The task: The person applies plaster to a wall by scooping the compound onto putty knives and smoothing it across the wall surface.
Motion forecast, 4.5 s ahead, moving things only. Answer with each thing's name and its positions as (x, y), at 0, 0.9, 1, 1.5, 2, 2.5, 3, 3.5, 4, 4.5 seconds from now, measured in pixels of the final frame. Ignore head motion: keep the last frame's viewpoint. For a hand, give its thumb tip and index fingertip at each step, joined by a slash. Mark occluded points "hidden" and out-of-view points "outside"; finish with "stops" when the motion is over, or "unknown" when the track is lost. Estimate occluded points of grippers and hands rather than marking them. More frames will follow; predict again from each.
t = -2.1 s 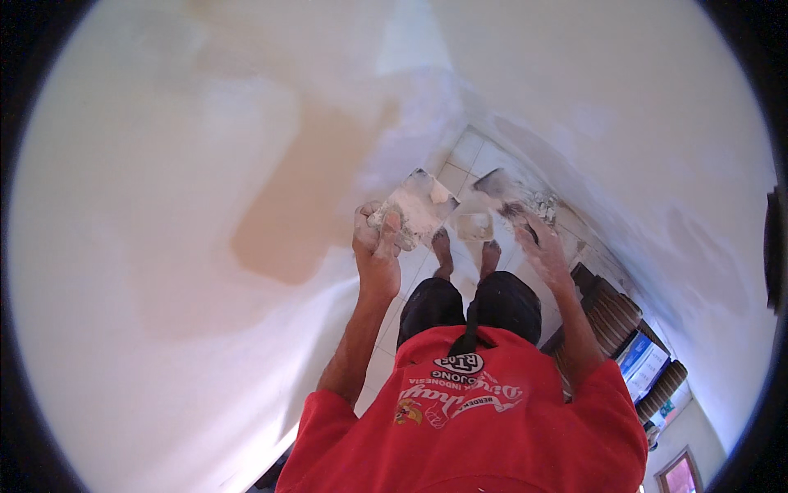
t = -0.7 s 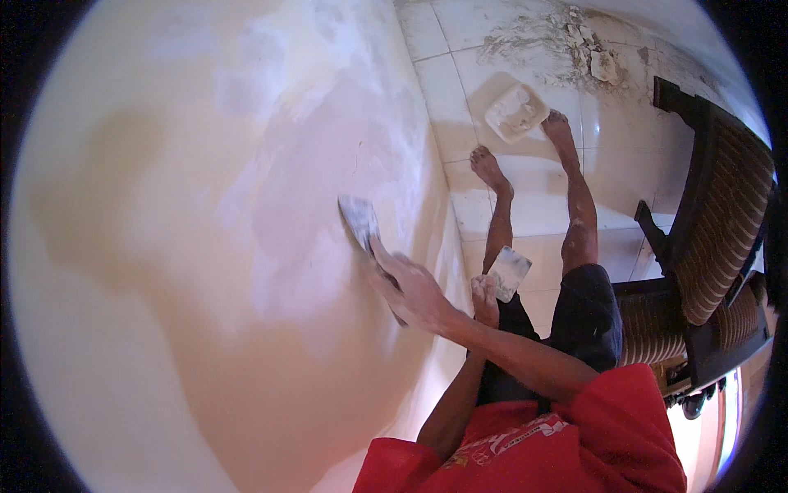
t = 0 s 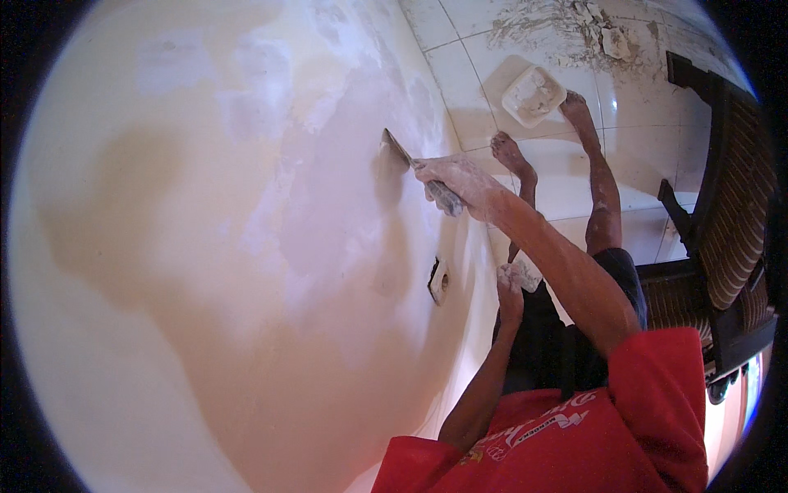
putty knife with dark handle: (414, 166) (433, 175) (412, 170) (461, 221) (390, 188) (437, 162) (380, 174) (425, 143) (428, 245) (424, 254)
flat rectangular metal scraper: (524, 274) (538, 254) (540, 252) (539, 257) (537, 258) (541, 253) (545, 248) (549, 243) (537, 258) (536, 258)
right hand: (420, 172)/(418, 179) (445, 212)/(438, 175) (429, 205)/(422, 169) (454, 216)/(447, 211) (396, 219)/(394, 191) (440, 166)/(429, 172) (390, 198)/(387, 177) (433, 163)/(423, 156) (449, 259)/(432, 226) (441, 266)/(432, 240)

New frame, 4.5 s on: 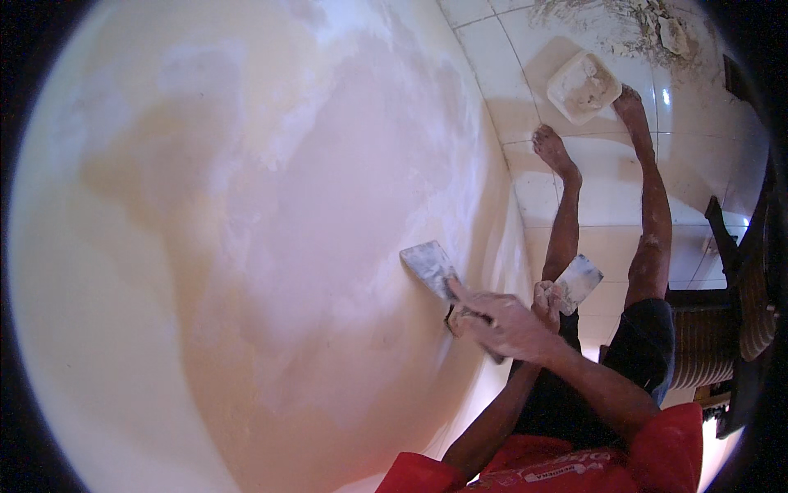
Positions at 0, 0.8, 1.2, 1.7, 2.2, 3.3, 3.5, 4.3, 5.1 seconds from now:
putty knife with dark handle: (446, 286) (453, 197) (494, 235) (462, 329) (624, 231) (456, 209) (449, 260) (476, 303) (604, 89)
flat rectangular metal scraper: (575, 283) (582, 280) (578, 279) (574, 281) (560, 252) (561, 279) (570, 277) (571, 273) (575, 259)
left hand: (556, 285)/(552, 286) (561, 288)/(557, 286) (557, 287)/(551, 285) (553, 286)/(549, 284) (545, 258)/(540, 237) (552, 293)/(543, 285) (557, 285)/(548, 280) (562, 280)/(555, 275) (563, 266)/(554, 267)
right hand: (463, 302)/(458, 268) (464, 248)/(460, 200) (495, 257)/(489, 238) (502, 353)/(484, 317) (663, 243)/(644, 220) (466, 235)/(470, 202) (457, 290)/(455, 257) (512, 313)/(504, 281) (620, 94)/(617, 89)

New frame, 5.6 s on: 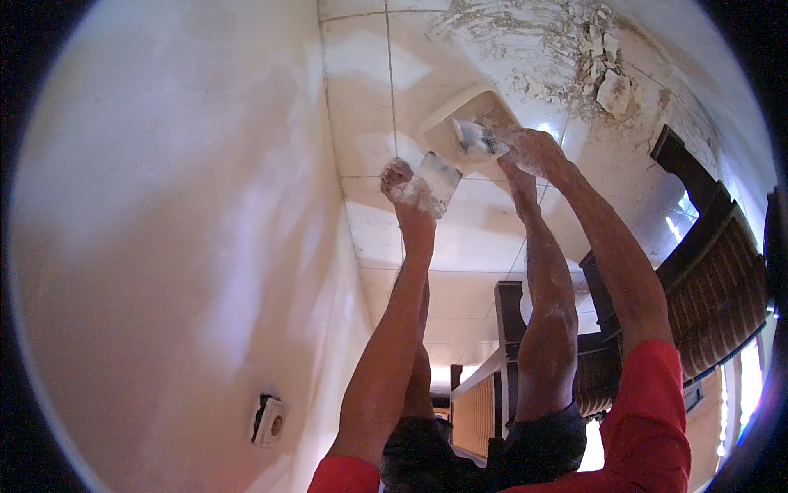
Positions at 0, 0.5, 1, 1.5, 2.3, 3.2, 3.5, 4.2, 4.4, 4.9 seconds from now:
putty knife with dark handle: (490, 143) (483, 150) (468, 170) (550, 196) hidden hidden hidden hidden hidden hidden
flat rectangular metal scraper: (431, 185) (411, 169) (407, 175) (434, 224) hidden hidden hidden hidden hidden hidden
left hand: (410, 187)/(394, 175) (395, 179)/(396, 165) (390, 182)/(395, 167) (398, 223)/(400, 210) unknown
right hand: (498, 150)/(498, 139) (496, 159)/(499, 151) (481, 164)/(485, 147) (581, 237)/(575, 203) unknown

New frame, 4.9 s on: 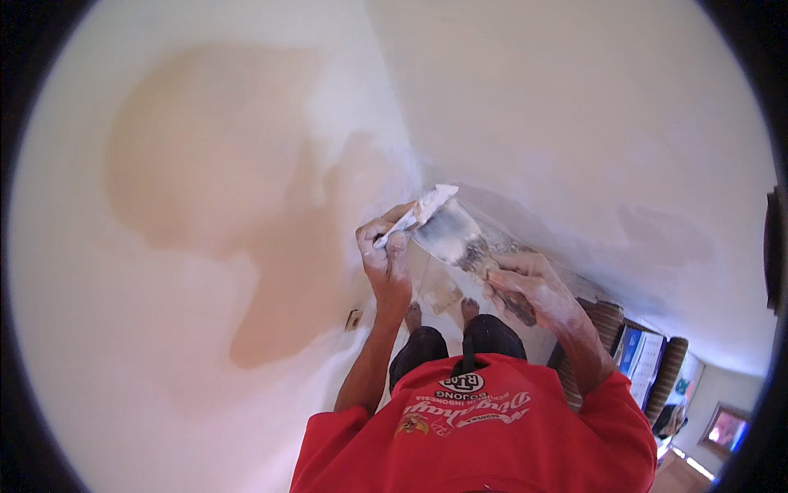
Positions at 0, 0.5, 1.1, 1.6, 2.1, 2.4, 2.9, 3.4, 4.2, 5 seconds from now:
putty knife with dark handle: (473, 253) (477, 259) (464, 234) (482, 237) (461, 195) (442, 220) (305, 184) (322, 178) (463, 214) (473, 172)
flat rectangular metal scraper: (419, 213) (423, 226) (408, 246) (404, 247) (367, 277) (359, 309) (353, 322) (360, 313) (362, 284) (312, 279)
left hand: (394, 231)/(383, 222) (385, 256)/(385, 255) (378, 243)/(384, 236) (371, 246)/(375, 239) (341, 285)/(347, 275) (336, 320)/(339, 310) (334, 336)/(334, 327) (338, 329)/(340, 318) (342, 296)/(338, 283) (292, 310)/(290, 300)
right hand: (498, 274)/(492, 284) (499, 275)/(492, 280) (495, 249)/(478, 226) (510, 254)/(498, 236) (467, 232)/(461, 233) (446, 246)/(440, 251) (322, 188)/(315, 167) (332, 189)/(320, 162) (495, 236)/(481, 213) (484, 193)/(453, 152)

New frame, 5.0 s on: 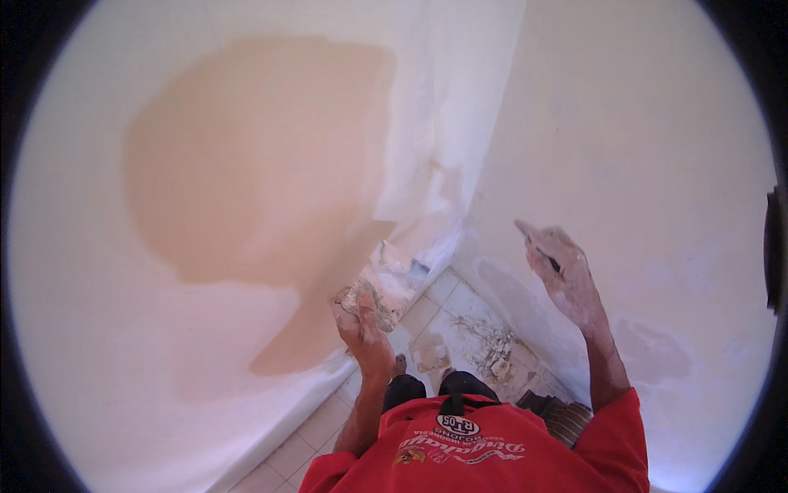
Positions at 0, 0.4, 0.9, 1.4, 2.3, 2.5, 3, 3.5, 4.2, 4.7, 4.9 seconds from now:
putty knife with dark handle: (532, 240) (484, 93) (477, 104) (464, 157) (472, 164) (479, 144) (482, 74) (510, 81) (454, 195) (481, 230) (491, 216)
flat rectangular metal scraper: (389, 281) (389, 299) (387, 304) (392, 291) (389, 301) (386, 301) (385, 305) (390, 300) (394, 288) (400, 264) (373, 257)
left hand: (364, 298)/(362, 291) (369, 304)/(367, 301) (366, 311)/(361, 307) (365, 304)/(361, 301) (364, 308)/(362, 307) (363, 310)/(360, 309) (362, 310)/(357, 310) (367, 309)/(362, 308) (368, 294)/(365, 290) (379, 273)/(367, 268) (349, 274)/(337, 270)
right hand: (534, 254)/(524, 226) (506, 133)/(490, 95) (487, 141)/(478, 102) (469, 187)/(468, 154) (486, 187)/(478, 152) (493, 179)/(485, 147) (501, 92)/(483, 69) (516, 112)/(513, 76) (471, 220)/(463, 196) (532, 252)/(498, 227) (539, 234)/(506, 210)

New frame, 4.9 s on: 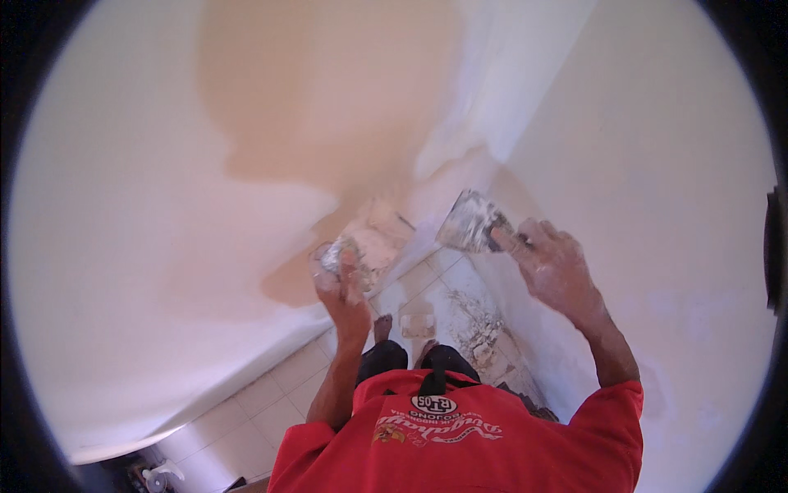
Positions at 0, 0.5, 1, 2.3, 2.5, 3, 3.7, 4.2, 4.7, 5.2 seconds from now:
putty knife with dark handle: (485, 230) (484, 87) (524, 58) (500, 22) (509, 28) outside (481, 85) (497, 131) (491, 45) (464, 143)
flat rectangular metal scraper: (372, 243) (359, 252) (363, 256) (363, 259) (360, 260) (368, 259) (358, 266) stops
left hand: (348, 254)/(340, 248) (333, 262)/(331, 262) (338, 265)/(331, 260) (340, 265)/(334, 261) (340, 266)/(333, 262) (347, 269)/(342, 265) (338, 272)/(332, 270) stops
right hand: (524, 258)/(498, 230) (511, 105)/(483, 87) (541, 102)/(532, 62) (538, 53)/(505, 23) (533, 55)/(509, 27) (517, 28)/outside (488, 122)/(482, 89) (501, 163)/(504, 136) (504, 85)/(497, 46) (472, 171)/(472, 142)

